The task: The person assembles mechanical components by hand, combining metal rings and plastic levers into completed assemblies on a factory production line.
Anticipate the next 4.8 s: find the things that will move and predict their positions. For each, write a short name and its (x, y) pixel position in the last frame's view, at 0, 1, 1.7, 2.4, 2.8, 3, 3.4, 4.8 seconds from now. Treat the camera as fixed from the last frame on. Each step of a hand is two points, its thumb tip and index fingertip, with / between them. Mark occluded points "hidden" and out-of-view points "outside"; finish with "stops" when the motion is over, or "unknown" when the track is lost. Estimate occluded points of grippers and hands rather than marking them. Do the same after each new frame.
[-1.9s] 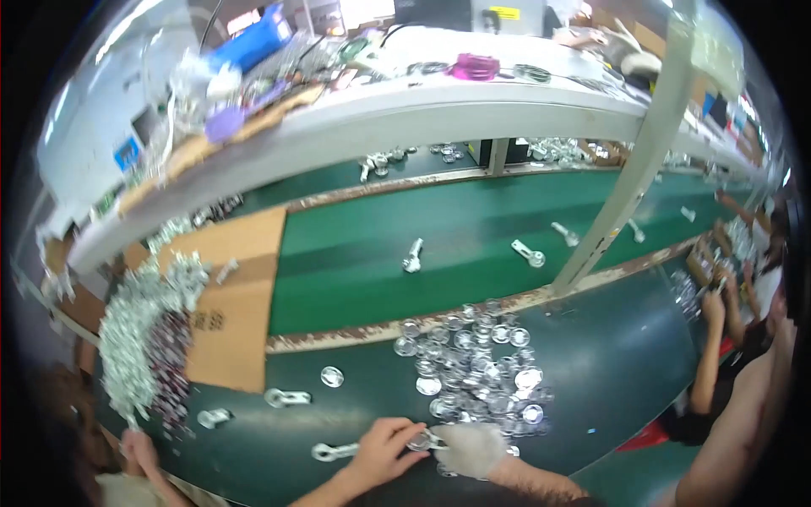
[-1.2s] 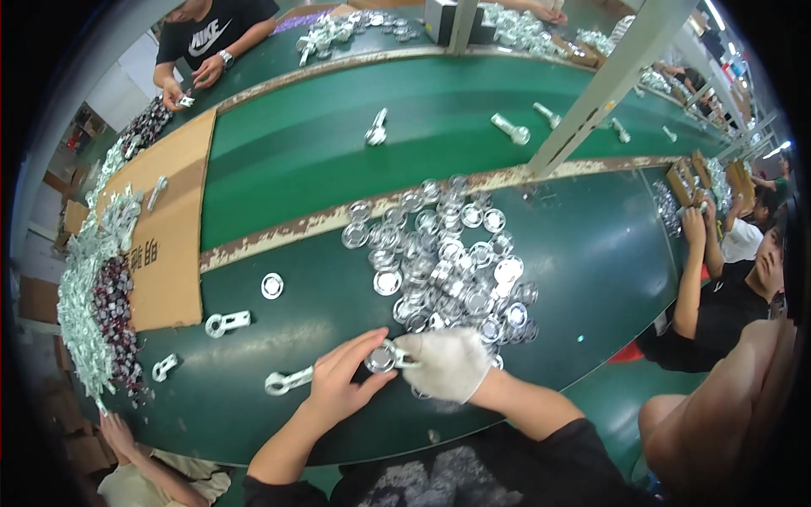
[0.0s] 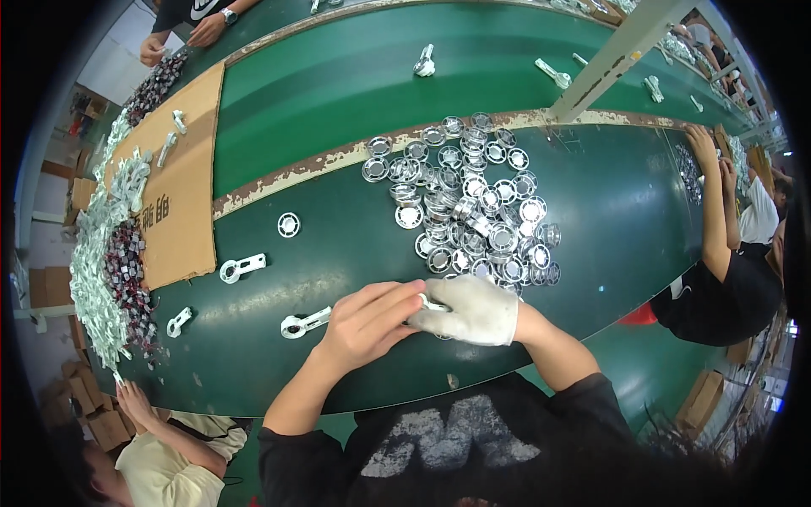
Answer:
white plastic lever: (431, 303) (409, 313) (361, 179) (310, 114) stops
white plastic lever: (305, 323) (305, 323) (305, 323) (308, 318) (393, 311) (406, 286) (423, 259) (428, 276)
chrome metal ring: hidden (405, 320) (334, 175) (306, 126) stops
chrome metal ring: (289, 224) (289, 224) (289, 224) (289, 224) (289, 224) (289, 224) (350, 241) (410, 274)
left hand: (413, 321)/(417, 294) (423, 322)/(422, 298) (325, 164)/(336, 164) (298, 313)/(282, 300) (385, 291)/(378, 281) (320, 221)/(293, 204) (363, 255)/(361, 222) (419, 287)/(413, 260)
right hand: (414, 320)/(426, 309) (409, 322)/(404, 303) (418, 286)/(416, 239) (414, 298)/(405, 270) (416, 307)/(403, 279) (422, 287)/(416, 265) (430, 263)/(431, 242) (438, 278)/(431, 256)

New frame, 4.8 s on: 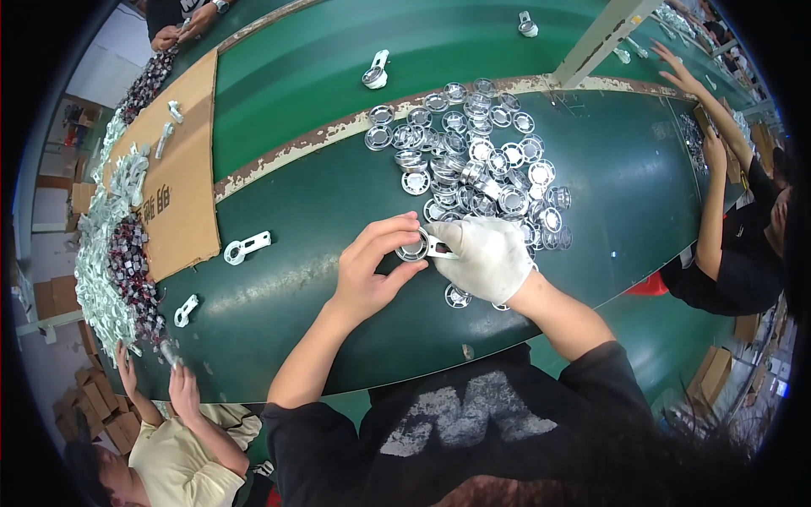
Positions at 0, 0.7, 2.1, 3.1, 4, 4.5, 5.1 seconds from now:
white plastic lever: (431, 246) (437, 264) (416, 42) stops
white plastic lever: (247, 247) (247, 247) (258, 249) (445, 204) (450, 248) (448, 254) (459, 245)
chrome metal ring: (412, 245) (422, 272) (412, 49) stops
chrome metal ring: hidden hidden hidden (382, 226) (430, 250) (446, 262) (442, 241)
left hand: (423, 262)/(415, 234) (430, 290)/(424, 253) (276, 246)/(268, 247) (411, 225)/(387, 199) (426, 257)/(438, 223) (445, 269)/(441, 223) (417, 221)/(428, 214)
right hand: (442, 252)/(433, 229) (412, 286)/(419, 278) (416, 276)/(407, 249) (455, 213)/(455, 195) (439, 264)/(436, 241) (427, 267)/(438, 246) (419, 265)/(434, 269)

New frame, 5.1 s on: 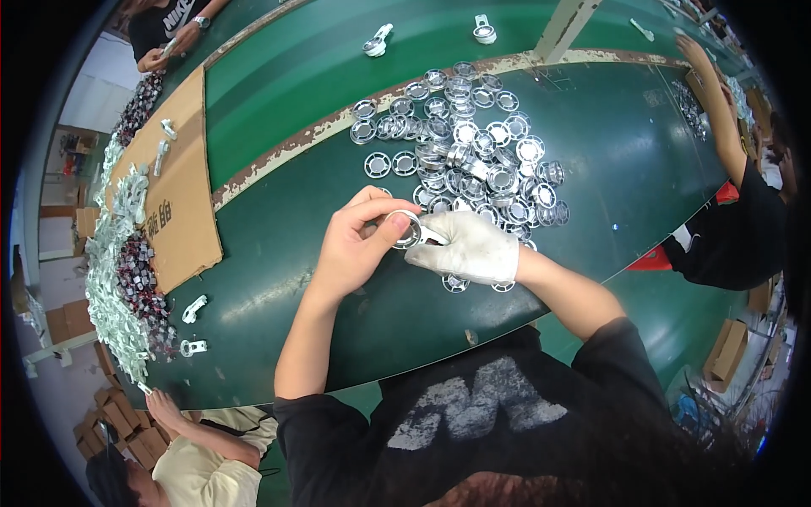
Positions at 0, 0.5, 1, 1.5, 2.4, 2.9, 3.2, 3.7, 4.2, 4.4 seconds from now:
white plastic lever: (421, 232) (358, 36) stops
white plastic lever: (195, 308) (195, 308) (201, 305) (369, 268) (422, 208) (421, 230) (419, 235) (415, 237) (421, 236) (408, 248)
chrome metal ring: (403, 229) (369, 36) stops
chrome metal ring: (384, 193) (384, 193) (384, 193) (384, 193) (378, 220) (404, 231) (404, 237) (400, 238) (407, 252) (411, 259)
left hand: (400, 214)/(411, 206) (274, 137)/(276, 128) (197, 306)/(195, 301) (361, 254)/(361, 242) (375, 220)/(371, 204) (420, 249)/(399, 207) (425, 253)/(405, 211) (422, 259)/(409, 210) (421, 281)/(432, 246) (430, 277)/(430, 235)
right hand: (407, 257)/(423, 260) (420, 239)/(406, 232) (417, 265)/(406, 255) (408, 263)/(385, 231) (436, 215)/(430, 188) (435, 235)/(427, 212) (432, 243)/(425, 219) (430, 245)/(424, 223) (419, 278)/(421, 260) (408, 276)/(403, 264)

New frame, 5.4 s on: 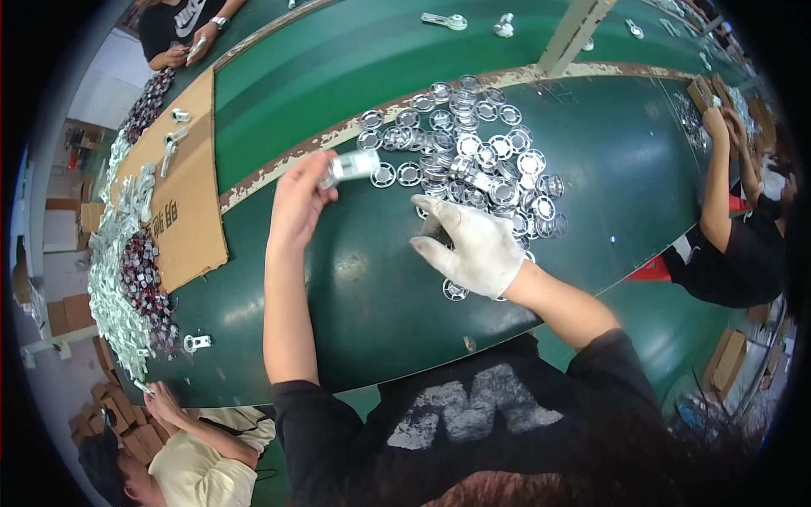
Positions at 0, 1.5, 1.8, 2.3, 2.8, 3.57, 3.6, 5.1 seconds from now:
white plastic lever: (351, 166) (365, 75) stops
white plastic lever: (196, 342) (434, 213) (442, 203) (441, 226) (439, 224) (417, 238) (415, 238) (410, 34)
chrome metal ring: (327, 172) (364, 83) stops
chrome metal ring: (383, 175) (383, 175) (377, 183) (425, 223) (421, 223) hidden hidden (410, 37)
left hand: (325, 158)/(336, 156) (400, 212)/(399, 188) (392, 199)/(389, 182) (428, 239)/(424, 225) (425, 244)/(414, 231) (392, 233)/(396, 214) (392, 233)/(394, 214) (188, 117)/(164, 120)
right hand: (423, 247)/(419, 203) (430, 227)/(430, 199) (447, 211)/(448, 189) (445, 233)/(445, 216) (431, 241)/(438, 228) (397, 251)/(410, 242) (396, 251)/(410, 242) (410, 336)/(417, 328)

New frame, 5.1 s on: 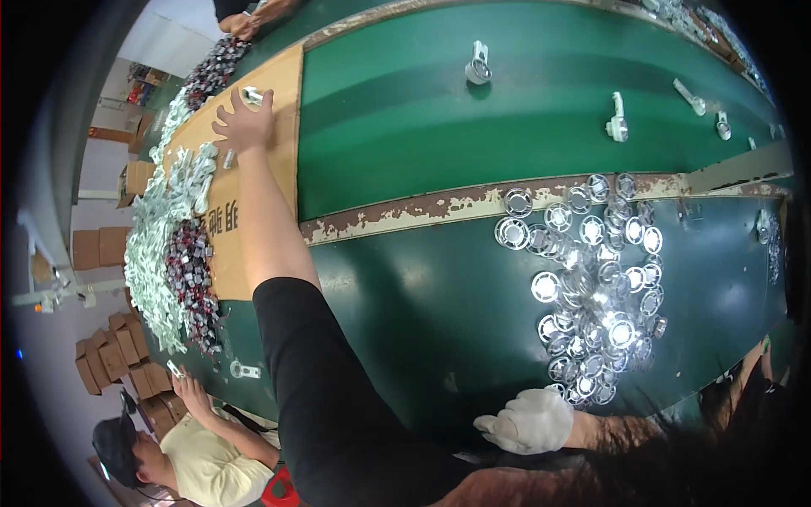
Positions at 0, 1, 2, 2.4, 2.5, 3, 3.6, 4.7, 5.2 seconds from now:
white plastic lever: (252, 96) (345, 298) (625, 325) (607, 359) (582, 381) (566, 400) (551, 398) (525, 393) (548, 377)
white plastic lever: hidden (312, 346) (333, 355) stops
chrome metal ring: hidden hidden (537, 306) (530, 326) (536, 342) (534, 353) (516, 351) (487, 365) (498, 358)
left hand: (274, 90)/(243, 87) (363, 304)/(350, 300) (540, 337)/(545, 332) (547, 362)/(549, 349) (550, 384)/(555, 373) (543, 385)/(552, 374) (531, 380)/(534, 369) (518, 397)/(546, 369) (558, 392)/(566, 378)
right hand: (487, 431)/(495, 424) (489, 398)/(485, 379) (597, 327)/(593, 288) (587, 359)/(583, 365) (567, 379)/(567, 384) (554, 396)/(562, 403) (545, 400)/(551, 403) (509, 399)/(508, 384) (531, 377)/(538, 360)

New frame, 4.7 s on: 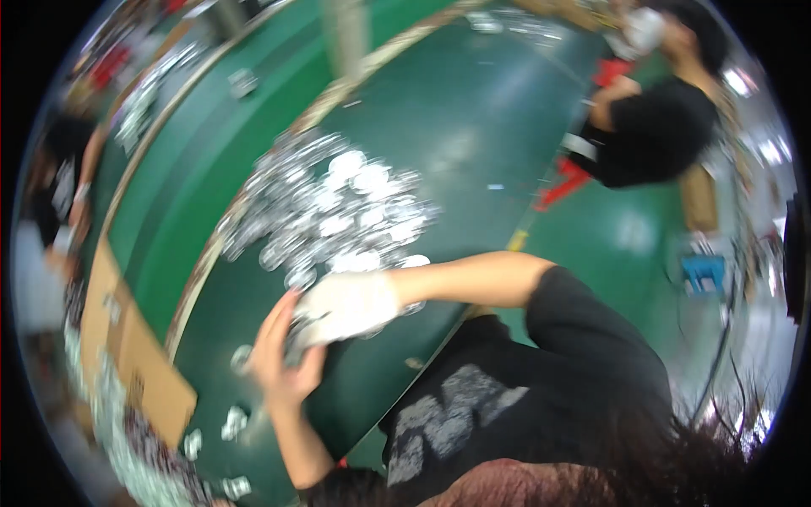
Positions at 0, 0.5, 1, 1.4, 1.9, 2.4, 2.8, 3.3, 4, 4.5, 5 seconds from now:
white plastic lever: (302, 327) (260, 351) (268, 333) (270, 336) (259, 325) (265, 327) (264, 327) (268, 339) (150, 225) stops
white plastic lever: (242, 360) (242, 360) (242, 360) (242, 360) (242, 360) (242, 360) (242, 360) (242, 360) (242, 360) (299, 329) (287, 265)
chrome metal ring: (297, 337) (283, 340) (270, 343) (262, 341) (255, 328) (258, 332) (262, 336) (270, 345) (154, 227) stops
chrome metal ring: hidden hidden (296, 276) (296, 276) (296, 276) (296, 276) (296, 276) (296, 276) (296, 276) (296, 276) (293, 300)
left hand: (317, 336)/(291, 298) (326, 304)/(321, 290) (314, 306)/(311, 292) (333, 332)/(307, 289) (334, 339)/(301, 292) (342, 334)/(307, 291) (346, 340)/(311, 296) (324, 339)/(316, 302) (183, 279)/(182, 276) (289, 320)/(278, 313) (317, 297)/(287, 293)
right hand: (304, 342)/(315, 336) (326, 316)/(322, 301) (318, 325)/(324, 307) (330, 340)/(354, 330) (324, 339)/(355, 327) (341, 330)/(359, 325) (322, 331)/(346, 332) (319, 339)/(317, 319) (311, 303)/(294, 282) (321, 334)/(306, 311) (313, 269)/(309, 248)

